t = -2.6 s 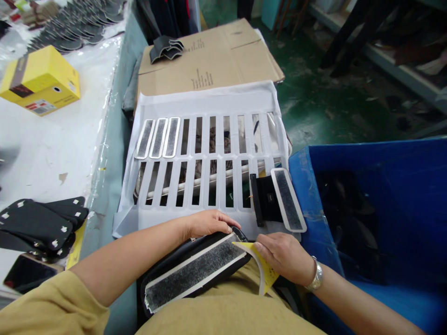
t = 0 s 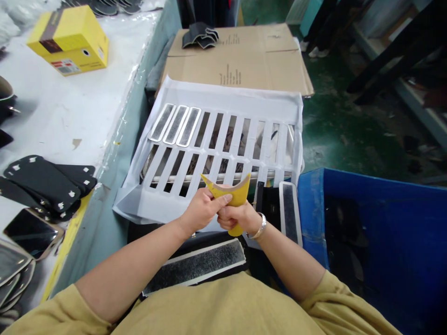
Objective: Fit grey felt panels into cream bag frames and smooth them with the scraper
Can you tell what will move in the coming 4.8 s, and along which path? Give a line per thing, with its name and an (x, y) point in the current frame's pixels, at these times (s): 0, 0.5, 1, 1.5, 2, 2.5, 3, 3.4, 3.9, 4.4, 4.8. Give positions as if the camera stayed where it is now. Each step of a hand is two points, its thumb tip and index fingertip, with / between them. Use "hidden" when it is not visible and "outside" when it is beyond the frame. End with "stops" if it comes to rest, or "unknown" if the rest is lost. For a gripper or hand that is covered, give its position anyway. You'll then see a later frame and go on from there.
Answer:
yellow plastic scraper: (232, 197) (246, 215) (268, 199) (236, 197) (240, 207) (280, 224) (263, 210) (250, 227) (245, 221) (243, 220) (237, 220)
left hand: (233, 197)/(238, 191) (248, 217)/(257, 212) (221, 265)/(221, 227) (225, 279)/(228, 233) (225, 277)/(232, 235) (227, 276)/(234, 235) (227, 281)/(232, 239) (227, 281)/(228, 237) (225, 250)/(227, 239) (227, 241)/(226, 242) (226, 239)/(227, 239)
right hand: (220, 211)/(232, 213) (225, 216)/(232, 219) (253, 199)/(250, 196) (221, 204)/(220, 203) (229, 206)/(228, 203) (259, 216)/(260, 211) (246, 210)/(245, 207) (235, 240)/(238, 229) (233, 235)/(231, 225) (236, 235)/(231, 226) (237, 235)/(231, 227)

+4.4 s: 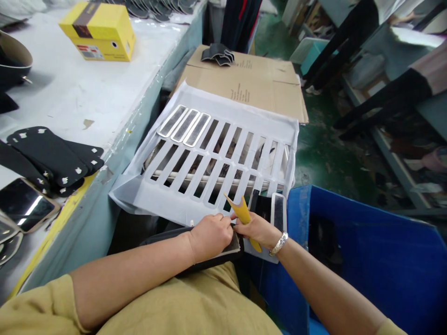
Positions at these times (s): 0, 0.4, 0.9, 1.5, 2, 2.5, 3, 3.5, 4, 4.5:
yellow plastic scraper: (243, 216) (237, 216) (277, 201) (253, 191) (246, 213) (243, 213) (239, 209) (251, 189) (239, 186) (238, 198)
left hand: (227, 233)/(225, 234) (227, 232)/(226, 232) (208, 246)/(210, 228) (222, 265)/(227, 226) (222, 265)/(227, 226) (221, 262)/(226, 226) (221, 264)/(226, 227) (228, 231)/(224, 200) (246, 187)/(246, 194) (246, 204)/(252, 202)
right hand: (236, 229)/(232, 221) (236, 230)/(232, 221) (274, 193)/(258, 193) (241, 197)/(239, 199) (233, 225)/(235, 220) (234, 226)/(232, 219) (233, 225)/(233, 219) (252, 182)/(240, 194) (232, 186)/(230, 198) (224, 206)/(230, 212)

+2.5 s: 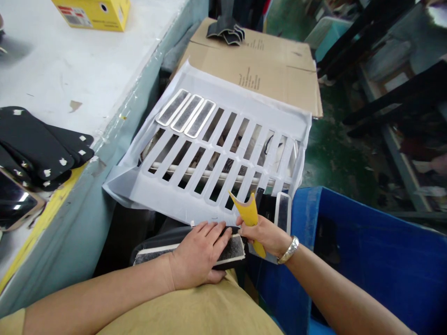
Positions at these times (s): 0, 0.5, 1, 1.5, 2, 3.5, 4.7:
yellow plastic scraper: (249, 218) (246, 214) (257, 194) (242, 192) (245, 206) hidden (240, 227)
black bag with grey felt base: (190, 252) (188, 252) (192, 259) (192, 259) (192, 259) (200, 242) (204, 248)
left hand: (224, 273)/(230, 231) (224, 275)/(231, 233) (234, 242)/(229, 202) (258, 192)/(256, 198) (259, 215)/(265, 211) (193, 290)/(203, 248) (108, 275)/(130, 252)
right hand: (240, 232)/(237, 224) (239, 231)/(238, 224) (265, 187)/(250, 200) (241, 189)/(238, 202) (231, 214)/(237, 219) (232, 244)/(232, 235) (226, 245)/(217, 236)

